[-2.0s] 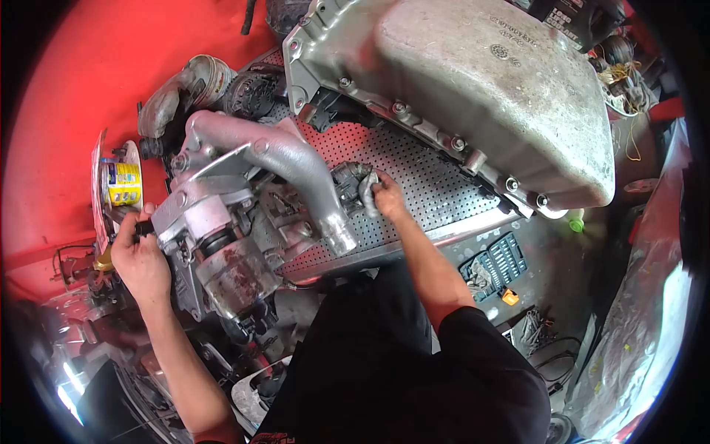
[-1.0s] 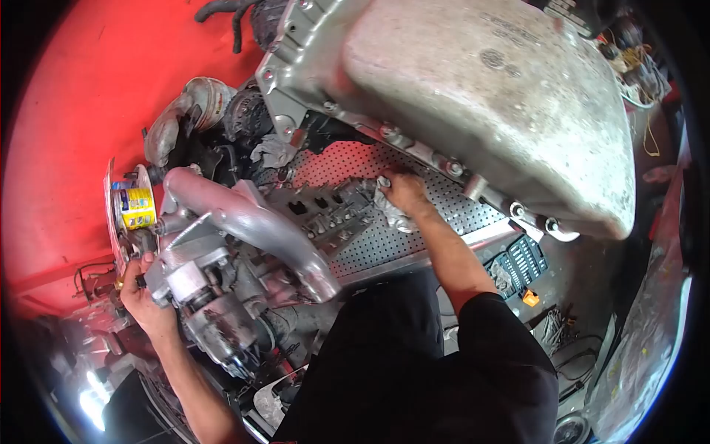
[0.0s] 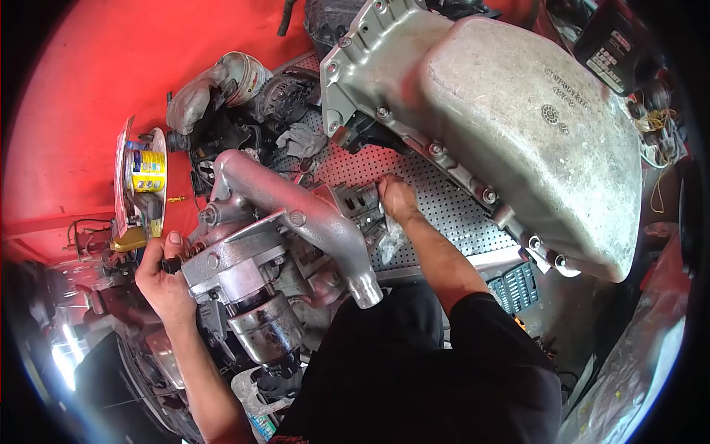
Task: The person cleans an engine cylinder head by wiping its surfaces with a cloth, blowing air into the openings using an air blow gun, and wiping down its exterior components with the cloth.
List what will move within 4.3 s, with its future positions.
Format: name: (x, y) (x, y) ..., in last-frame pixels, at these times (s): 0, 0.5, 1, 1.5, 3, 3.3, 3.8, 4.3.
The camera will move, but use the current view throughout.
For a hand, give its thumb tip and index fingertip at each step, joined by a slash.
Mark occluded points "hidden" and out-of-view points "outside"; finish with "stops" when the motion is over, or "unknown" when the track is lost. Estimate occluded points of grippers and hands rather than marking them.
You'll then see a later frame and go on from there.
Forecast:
metal engine cylinder head: (294, 244) (304, 252) (304, 256) (300, 253) (300, 252) (302, 255) (305, 264) (310, 269)
dirty white cloth: (389, 235) (393, 236) (424, 265) (411, 235) (372, 187) (380, 196) (397, 203) (403, 229)
left hand: (173, 233)/(175, 260) (174, 239)/(181, 263) (175, 244)/(182, 268) (171, 246)/(179, 271) (171, 251)/(182, 271) (173, 261)/(182, 277) (174, 267)/(187, 284) (179, 271)/(189, 297)
right hand: (382, 181)/(384, 179) (398, 210)/(394, 193) (421, 230)/(431, 206) (396, 219)/(392, 209) (379, 187)/(375, 186) (377, 176)/(377, 181) (402, 199)/(403, 192) (404, 213)/(401, 201)

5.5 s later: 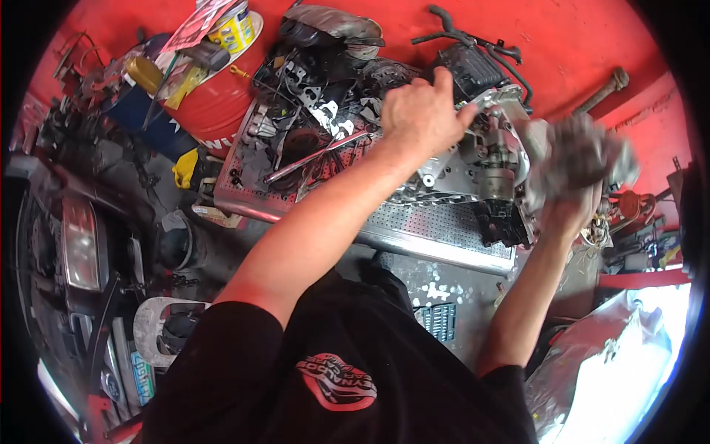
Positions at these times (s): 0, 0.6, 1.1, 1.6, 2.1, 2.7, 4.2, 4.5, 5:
metal engine cylinder head: (444, 166) (422, 158) (416, 161) (449, 175) (461, 180) (455, 183) (405, 165) (414, 163) (416, 157)
dirty white cloth: (577, 158) (413, 67) (264, 117) (364, 189) (366, 181) (365, 176) (357, 180) (382, 126) (390, 149)
left hand: (468, 108)/(434, 84) (440, 84)/(426, 72) (273, 123)/(252, 108) (361, 201)/(363, 196) (369, 189)/(371, 186) (371, 188)/(372, 178) (354, 209)/(355, 203) (381, 180)/(389, 149) (361, 171)/(371, 163)
right hand: (586, 163)/(586, 137) (505, 72)/(506, 73) (467, 87)/(479, 87) (529, 101)/(527, 100) (552, 105)/(556, 100) (545, 112)/(553, 112) (453, 112)/(465, 111) (453, 108)/(462, 108) (452, 103)/(460, 107)

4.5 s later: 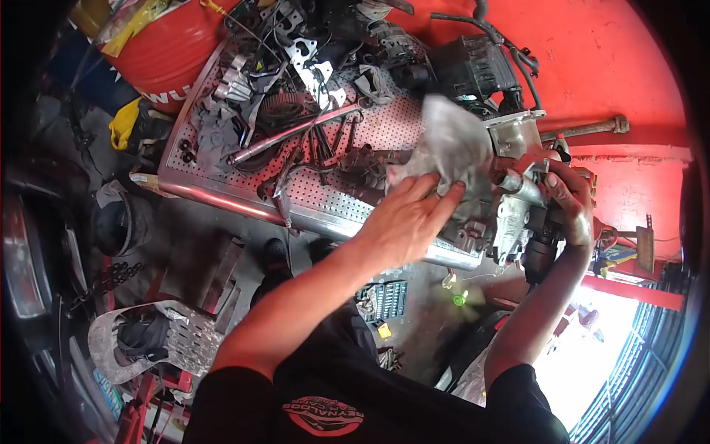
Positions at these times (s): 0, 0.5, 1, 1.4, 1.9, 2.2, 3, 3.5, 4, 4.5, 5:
metal engine cylinder head: (472, 205) (481, 203) (471, 206) (468, 200) (465, 197) (474, 199) (457, 187) (468, 189) (454, 189) (441, 186) (444, 165)
dirty white cloth: (449, 150) (439, 173) (454, 137) (425, 150) (403, 184) (432, 162) (467, 223) (418, 178) (438, 202) (370, 190) (354, 202)
left hand: (432, 221)/(456, 187) (396, 194)/(410, 185) (446, 187)/(455, 156) (414, 142)/(427, 129) (411, 212)/(415, 188) (427, 204)/(441, 174) (457, 232)/(490, 199) (429, 218)/(453, 184) (425, 237)/(457, 207) (381, 225)/(387, 193) (368, 203)/(372, 188)
right hand: (549, 174)/(540, 161) (551, 170)/(539, 160) (548, 168)/(537, 159) (549, 163)/(538, 154) (547, 163)/(537, 151) (548, 165)/(538, 155) (547, 166)/(539, 155) (546, 150)/(537, 142) (545, 161)/(538, 152) (551, 153)/(543, 148) (543, 129)/(533, 130)

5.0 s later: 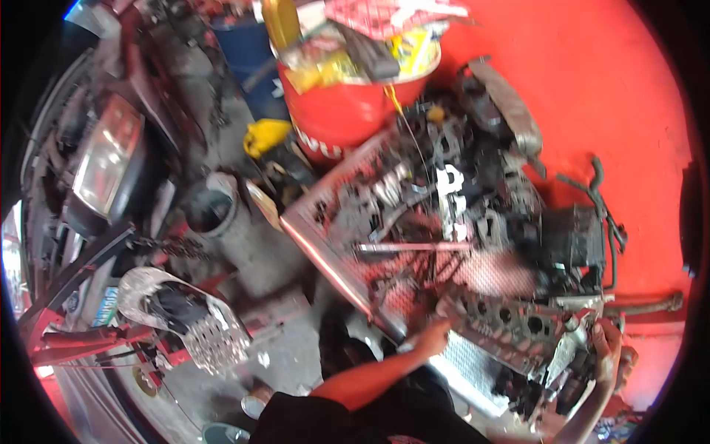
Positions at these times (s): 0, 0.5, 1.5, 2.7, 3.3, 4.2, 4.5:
metal engine cylinder head: (516, 333) (535, 328) (547, 336) (575, 328) (569, 330) (581, 327) (581, 327)
dirty white cloth: (433, 327) (453, 310) (649, 241) (564, 379) (526, 350) hidden hidden
left hand: (443, 333)/(452, 322) (446, 326)/(461, 313) (634, 305)/(637, 289) (600, 275)/(590, 276) (595, 270)/(590, 273) (600, 275)/(592, 275) (601, 274)/(593, 274)
right hand: (596, 327)/(591, 323) (600, 295)/(595, 302) (605, 287)/(621, 258) (564, 367)/(574, 350) (510, 358)/(513, 346) (538, 343)/(537, 336) (507, 342)/(502, 335)

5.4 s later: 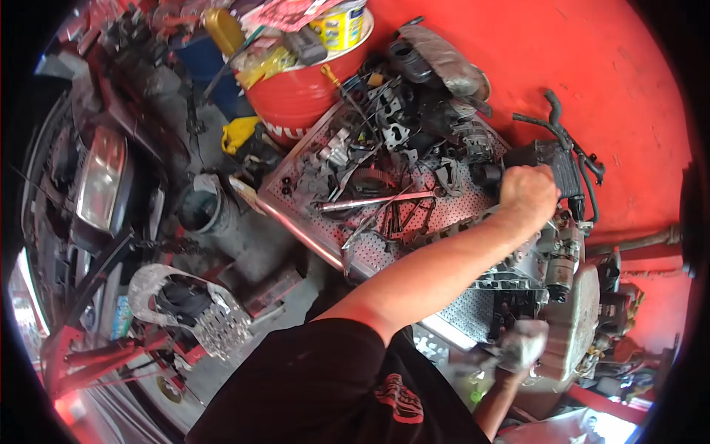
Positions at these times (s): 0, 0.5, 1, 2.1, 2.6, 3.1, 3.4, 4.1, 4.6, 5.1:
metal engine cylinder head: (505, 261) (459, 243) (498, 268) (467, 297) (447, 291) (452, 303) (453, 304) (456, 282) (471, 271) (471, 270)
dirty white cloth: (524, 342) (567, 157) (464, 81) (302, 309) (321, 270) (437, 271) (433, 268) (359, 232) (438, 231) (455, 238)
left hand: (556, 194)/(538, 185) (560, 180)/(559, 158) (449, 90)/(447, 74) (272, 304)/(280, 282) (322, 254)/(327, 260) (450, 268)/(454, 262) (434, 258)/(440, 255) (368, 221)/(372, 229) (440, 245)/(436, 241) (442, 247)/(444, 245)
right hand: (526, 334)/(529, 319) (546, 197)/(541, 191) (548, 163)/(527, 175) (538, 239)/(535, 247) (525, 273)/(528, 273) (506, 306)/(522, 291) (501, 312)/(522, 295) (502, 311)/(522, 293) (502, 320)/(519, 296) (499, 325)/(516, 300)

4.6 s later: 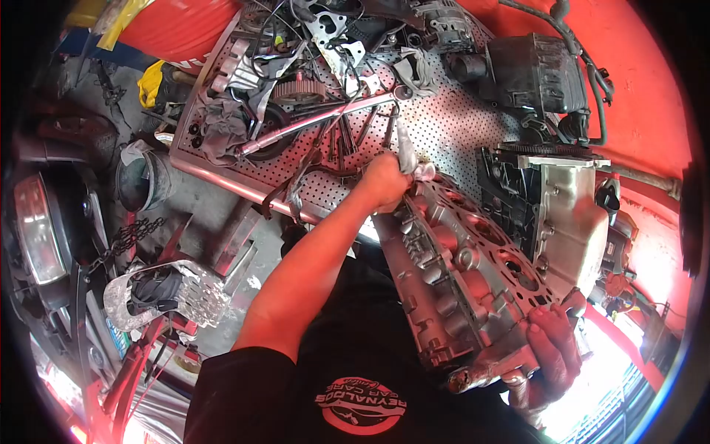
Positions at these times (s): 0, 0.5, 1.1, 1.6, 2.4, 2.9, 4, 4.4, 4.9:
metal engine cylinder head: (466, 272) (466, 267) (475, 251) (489, 252) (493, 233) (499, 258) (508, 245) (515, 249) (506, 260)
dirty white cloth: (407, 158) (433, 166) (444, 168) (457, 157) (622, 207) (535, 159) (436, 174) (437, 169) (469, 194)
left hand: (412, 178)/(406, 170) (414, 182)/(418, 176) (445, 185)/(448, 181) (459, 175)/(450, 171) (621, 274)/(616, 243) (522, 371)/(544, 331) (533, 362)/(545, 321) (534, 358)/(549, 331) (522, 373)/(533, 337)
right hand: (503, 377)/(534, 328) (499, 381)/(529, 335) (508, 367)/(536, 327) (516, 350)/(532, 335) (574, 331)/(575, 283) (551, 150)/(539, 148) (461, 204)/(449, 195) (455, 191)/(446, 183) (492, 235)/(476, 220)

